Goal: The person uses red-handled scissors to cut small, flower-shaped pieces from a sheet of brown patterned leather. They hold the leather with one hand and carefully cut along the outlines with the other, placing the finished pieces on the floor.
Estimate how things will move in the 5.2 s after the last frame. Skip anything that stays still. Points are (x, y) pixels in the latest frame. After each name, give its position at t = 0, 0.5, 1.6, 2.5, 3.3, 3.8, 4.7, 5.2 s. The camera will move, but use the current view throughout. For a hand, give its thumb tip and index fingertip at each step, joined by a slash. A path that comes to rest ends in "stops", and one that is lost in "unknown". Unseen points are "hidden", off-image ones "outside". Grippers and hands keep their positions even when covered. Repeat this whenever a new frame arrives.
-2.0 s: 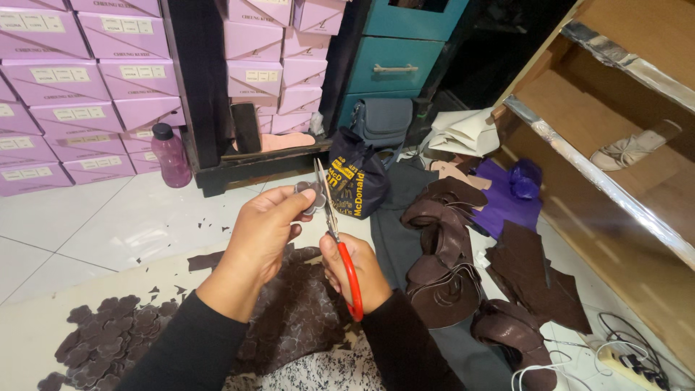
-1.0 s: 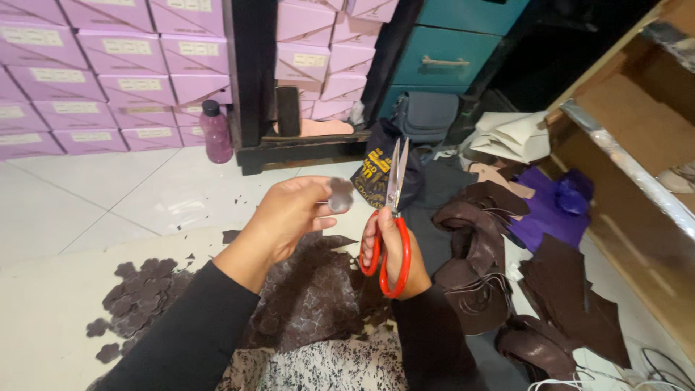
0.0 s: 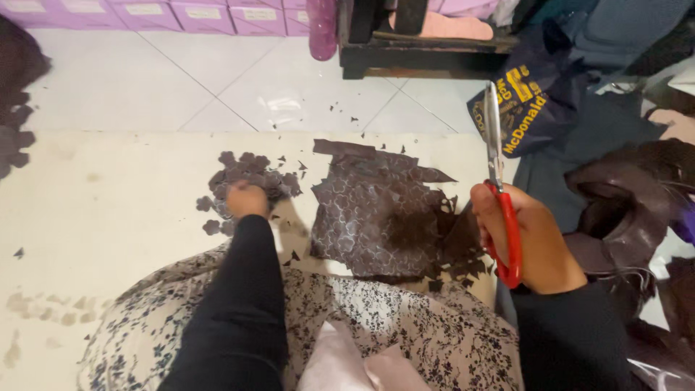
red-handled scissors: (498, 189) (493, 213) (493, 236) (452, 187) (504, 134) (556, 164) (543, 171) (546, 170)
brown leather strip with flower outlines: hidden hidden hidden (360, 232) (443, 162) (439, 188) (445, 137) (438, 136)
left hand: (254, 178)/(242, 175) (335, 201)/(330, 205) (369, 235)/(367, 210) (375, 215)/(368, 212) (434, 186)/(450, 118) (442, 181)/(448, 182) (447, 153)/(449, 153) (442, 164)/(443, 161)
right hand: (480, 191)/(483, 225) (471, 221)/(481, 246) (470, 245)/(482, 270) (436, 199)/(447, 221) (449, 151)/(467, 149) (498, 175)/(508, 166) (492, 184)/(510, 177) (489, 186)/(510, 179)

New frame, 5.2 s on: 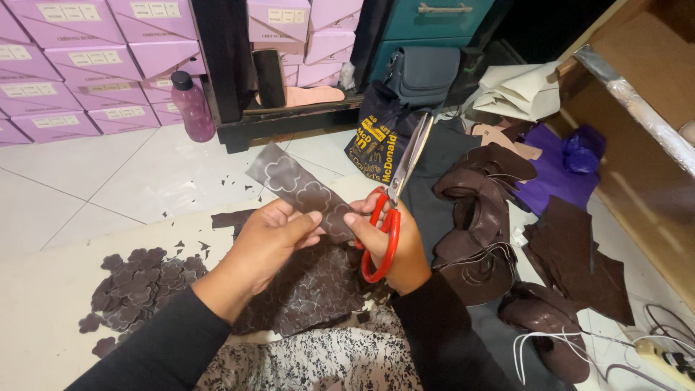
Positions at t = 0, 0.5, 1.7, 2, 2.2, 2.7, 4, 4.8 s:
red-handled scissors: (390, 200) (381, 211) (333, 231) (334, 232) (336, 232) (340, 235) (351, 240) (355, 238)
brown leather strip with flower outlines: (304, 193) (330, 241) (306, 230) (307, 227) (308, 228) (309, 226) (291, 231) (284, 230)
left hand: (315, 215)/(316, 212) (332, 252)/(332, 239) (303, 191)/(311, 191) (301, 189)/(309, 188) (303, 188)/(311, 186) (304, 187)/(313, 186) (307, 186)/(316, 190) (312, 191)/(315, 199)
right hand: (355, 223)/(368, 213) (348, 230)/(359, 221) (325, 238)/(317, 250) (325, 240)/(318, 252) (325, 240)/(319, 255) (327, 234)/(325, 261) (337, 242)/(343, 263) (341, 242)/(342, 258)

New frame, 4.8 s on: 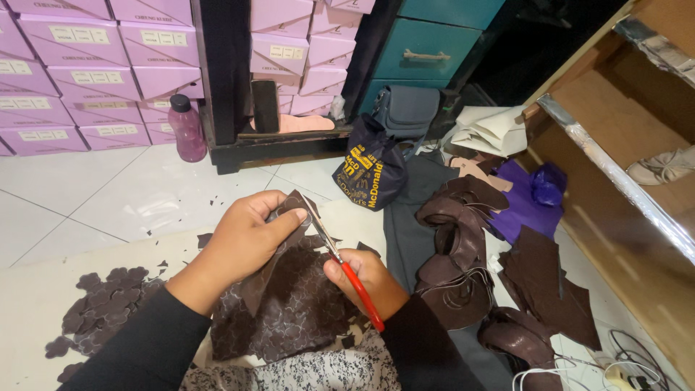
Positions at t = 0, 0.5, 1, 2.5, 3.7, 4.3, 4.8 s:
red-handled scissors: (341, 261) (342, 262) (341, 260) (338, 249) stops
brown leather strip with flower outlines: (273, 252) (270, 255) (273, 257) (301, 257) (301, 257) (304, 256) (299, 249)
left hand: (302, 214)/(304, 222) (300, 215)/(304, 222) (304, 220)/(306, 229) (316, 212)/(319, 210) (317, 213)/(321, 211) (315, 210)/(319, 209) (309, 207)/(314, 205)
right hand: (328, 264)/(327, 281) (327, 267)/(327, 283) (327, 264)/(330, 282) (335, 256)/(323, 270) (331, 252)/(324, 269) (324, 245)/(322, 264) (323, 245)/(330, 270)

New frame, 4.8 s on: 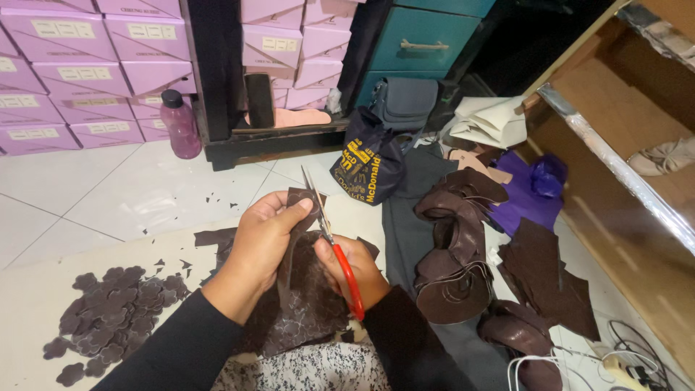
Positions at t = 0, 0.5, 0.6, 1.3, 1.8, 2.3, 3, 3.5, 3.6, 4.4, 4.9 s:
red-handled scissors: (332, 242) (336, 241) (333, 238) (326, 241) (319, 240) (319, 238) (314, 239) (316, 240) (316, 240) (321, 239) (327, 241)
brown leather strip with flower outlines: (295, 245) (288, 244) (296, 232) (261, 204) (256, 209) (253, 210) (251, 212) (252, 211) (252, 212) (245, 197) (249, 181)
left hand: (305, 202)/(310, 201) (305, 204)/(305, 202) (302, 208)/(287, 207) (298, 196)/(303, 197) (294, 198)/(298, 202) (294, 198)/(298, 204) (295, 199)/(298, 206) (296, 198)/(299, 205) (295, 198)/(299, 206) (292, 194)/(292, 194) (296, 193)/(300, 191)
right hand: (320, 241)/(327, 266) (320, 241)/(335, 265) (317, 244)/(341, 262) (316, 241)/(318, 268) (310, 241)/(312, 267) (309, 239)/(314, 269) (303, 243)/(298, 259) (304, 241)/(307, 264) (304, 241)/(305, 265) (311, 240)/(320, 270) (316, 243)/(322, 268)

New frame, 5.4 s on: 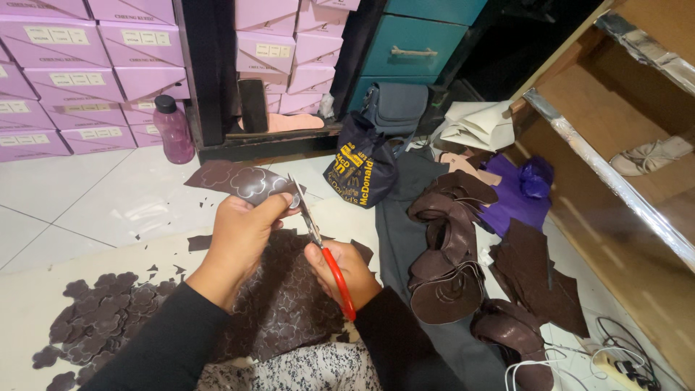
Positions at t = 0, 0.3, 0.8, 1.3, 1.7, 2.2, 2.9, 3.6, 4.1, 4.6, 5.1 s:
brown leather strip with flower outlines: (243, 181) (245, 178) (253, 180) (256, 183) (268, 198) (268, 205) (248, 190) (244, 187) (244, 185) (254, 172) (281, 175)
left hand: (285, 197)/(292, 198) (283, 194)/(285, 196) (290, 200)/(294, 197) (297, 203)/(297, 195) (303, 204)/(302, 203) (303, 204)/(304, 205) (288, 196)/(289, 194) (289, 195)/(290, 200) (288, 194)/(289, 194) (282, 201)/(281, 194) (284, 203)/(284, 187)
right hand: (310, 245)/(322, 269) (312, 249)/(323, 274) (315, 250)/(320, 270) (318, 251)/(317, 264) (322, 243)/(323, 264) (312, 239)/(303, 257) (310, 243)/(316, 268) (306, 246)/(312, 267) (306, 245)/(312, 268) (311, 239)/(313, 265) (299, 252)/(304, 272)

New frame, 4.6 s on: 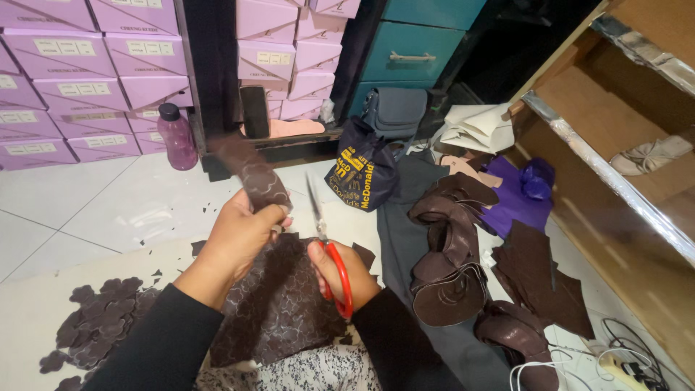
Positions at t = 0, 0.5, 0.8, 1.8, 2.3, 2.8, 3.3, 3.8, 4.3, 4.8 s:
red-handled scissors: (326, 241) (314, 249) (315, 251) (317, 251) (321, 253) stops
brown leather strip with flower outlines: (256, 177) (283, 180) (283, 187) (284, 183) (287, 184) (283, 184) (284, 189) (281, 191) (277, 183) (274, 182)
left hand: (284, 206)/(283, 198) (286, 207)/(286, 192) (288, 209)/(286, 194) (284, 205)/(278, 194) (292, 211)/(290, 198) (294, 214)/(293, 205) (298, 215)/(292, 209) (299, 209)/(294, 206) (296, 208)/(291, 199) (294, 206)/(294, 195)
right hand: (313, 243)/(316, 269) (301, 256)/(306, 275) (303, 259)/(312, 278) (307, 253)/(318, 277) (309, 254)/(316, 276) (316, 256)/(315, 273) (312, 258)/(313, 274) (311, 247)/(318, 271) stops

